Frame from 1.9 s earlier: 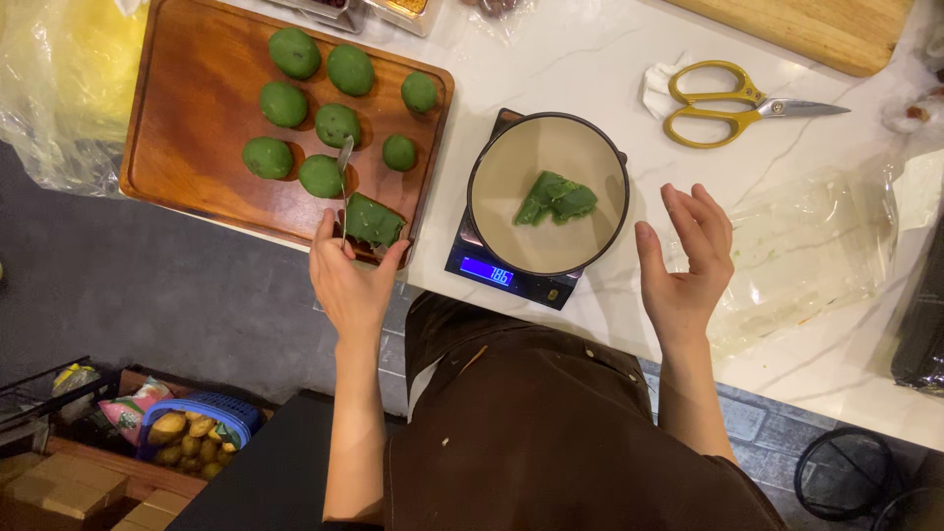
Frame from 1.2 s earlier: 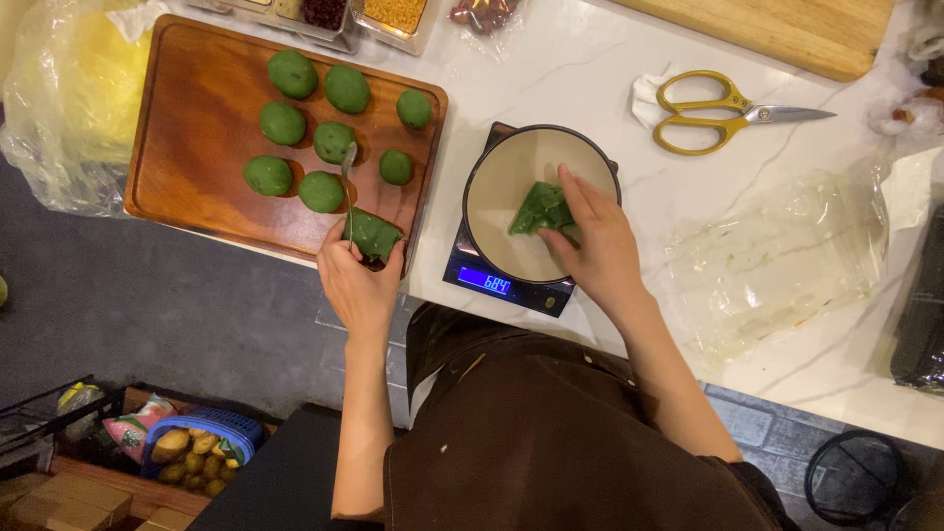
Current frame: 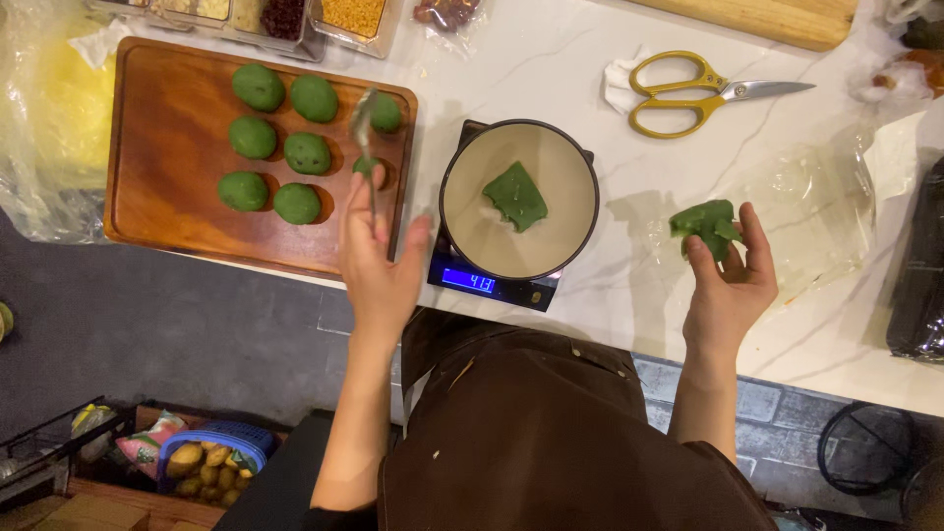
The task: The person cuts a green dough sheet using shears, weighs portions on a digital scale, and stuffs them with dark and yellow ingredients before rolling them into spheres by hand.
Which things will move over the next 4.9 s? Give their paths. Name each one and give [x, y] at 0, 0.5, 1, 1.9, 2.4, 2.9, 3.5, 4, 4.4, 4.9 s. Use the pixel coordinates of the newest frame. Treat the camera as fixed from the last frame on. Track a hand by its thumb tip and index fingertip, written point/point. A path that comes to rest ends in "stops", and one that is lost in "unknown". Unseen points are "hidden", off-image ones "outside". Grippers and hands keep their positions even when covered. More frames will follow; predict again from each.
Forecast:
metal spoon: [369, 159] [344, 181] [403, 186] [415, 133] [368, 204] [210, 204] [210, 237] stops
irregular lump of green dough: [705, 226] [674, 229] [653, 226] [598, 231] [584, 235] [579, 230] [546, 239] [589, 262] [625, 262] [631, 288]
square slab of green dough: [515, 196] [515, 196] [515, 196] [445, 213] [377, 245] [367, 253] stops
left hand: [423, 223]/[385, 215] [396, 232]/[372, 224] [441, 236]/[414, 227] [478, 230]/[422, 180] [412, 250]/[363, 258] [221, 240]/[230, 250] [406, 217]/[398, 180] [577, 207]/[609, 220] [652, 276]/[649, 184] [708, 322]/[683, 181]
right hand: [690, 243]/[743, 203] [663, 246]/[709, 207] [643, 246]/[687, 201] [593, 250]/[625, 197] [583, 256]/[609, 200] [579, 251]/[604, 195] [550, 264]/[558, 205] [699, 199]/[666, 141] [647, 213]/[578, 182] [653, 235]/[582, 187]

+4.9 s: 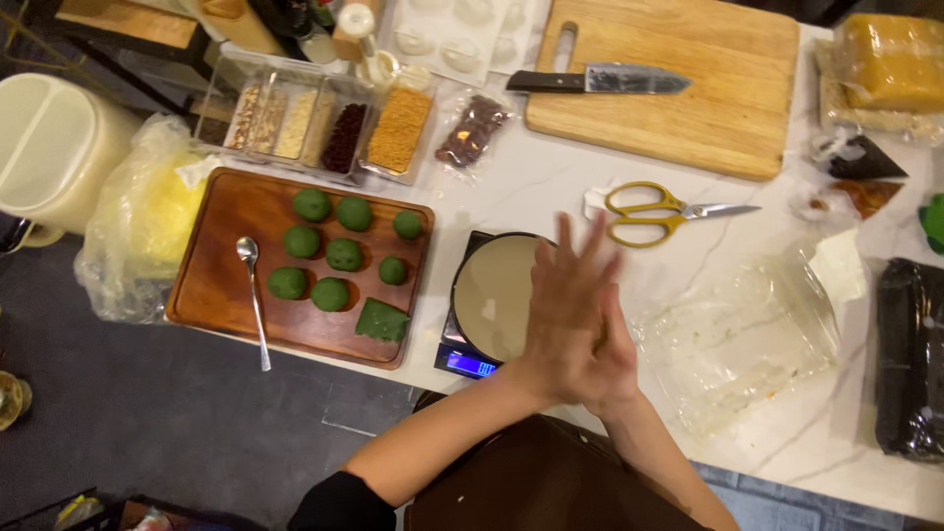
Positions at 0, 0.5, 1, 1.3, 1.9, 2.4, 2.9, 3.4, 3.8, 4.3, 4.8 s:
irregular lump of green dough: [592, 337] [599, 357] [597, 379] [587, 357] [584, 337] [579, 328] [536, 301] [530, 291] [518, 299] stops
left hand: [648, 356]/[620, 246] [645, 394]/[669, 279] [654, 337]/[689, 269] [613, 316]/[636, 221] [576, 294]/[597, 190] [581, 334]/[579, 292] [531, 289]/[520, 259] [529, 283]/[518, 272] [489, 276]/[480, 255] [346, 150]/[350, 121] [345, 165]/[341, 143]
right hand: [613, 294]/[559, 258] [636, 282]/[551, 265] [603, 286]/[561, 240] [603, 278]/[544, 262] [618, 264]/[538, 267] [634, 235]/[550, 231] [544, 306]/[541, 268] [538, 294]/[539, 250] [514, 298]/[524, 243] [526, 297]/[548, 259] [535, 301]/[554, 272]

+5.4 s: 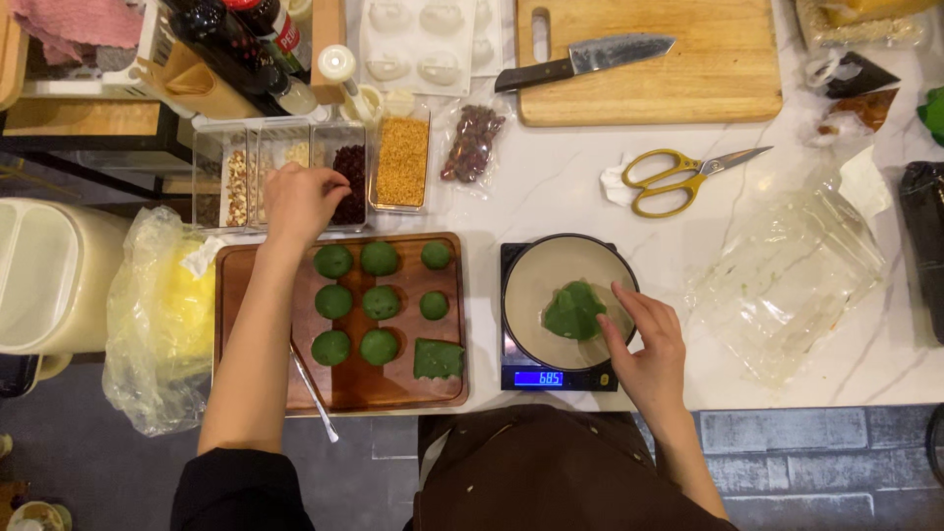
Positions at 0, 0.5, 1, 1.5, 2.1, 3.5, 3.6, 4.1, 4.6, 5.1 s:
left hand: [346, 192]/[342, 186] [344, 212]/[338, 200] [355, 192]/[348, 186] [578, 319]/[583, 304] [578, 338]/[580, 302] [553, 350]/[568, 320] [554, 344]/[568, 320] [550, 349]/[567, 327] [565, 337]/[561, 266] [541, 297]/[545, 242]
right hand: [602, 321]/[616, 286] [595, 320]/[608, 286] [604, 316]/[617, 282] [615, 315]/[630, 283] [606, 321]/[618, 290] [595, 338]/[596, 316] [597, 337]/[598, 315] [603, 336]/[604, 314] [608, 333]/[610, 313] [614, 330]/[619, 310]

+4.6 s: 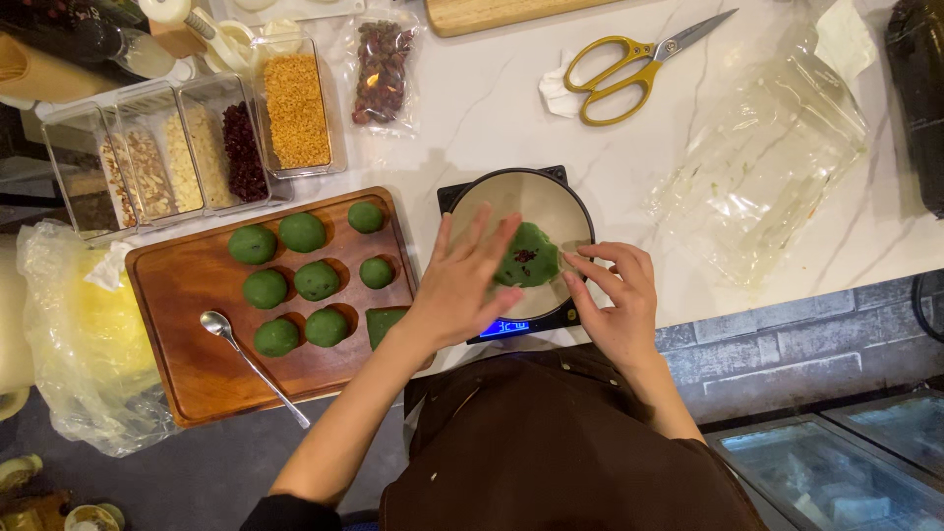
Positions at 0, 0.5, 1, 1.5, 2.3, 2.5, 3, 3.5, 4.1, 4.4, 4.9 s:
left hand: [520, 292]/[505, 212] [490, 250]/[485, 187] [497, 235]/[493, 228] [536, 289]/[534, 267] [529, 324]/[521, 302] [529, 326]/[526, 296] [533, 304]/[531, 262] [223, 192]/[198, 168] [254, 146]/[250, 127] [253, 141]/[243, 135] [497, 245]/[492, 237]

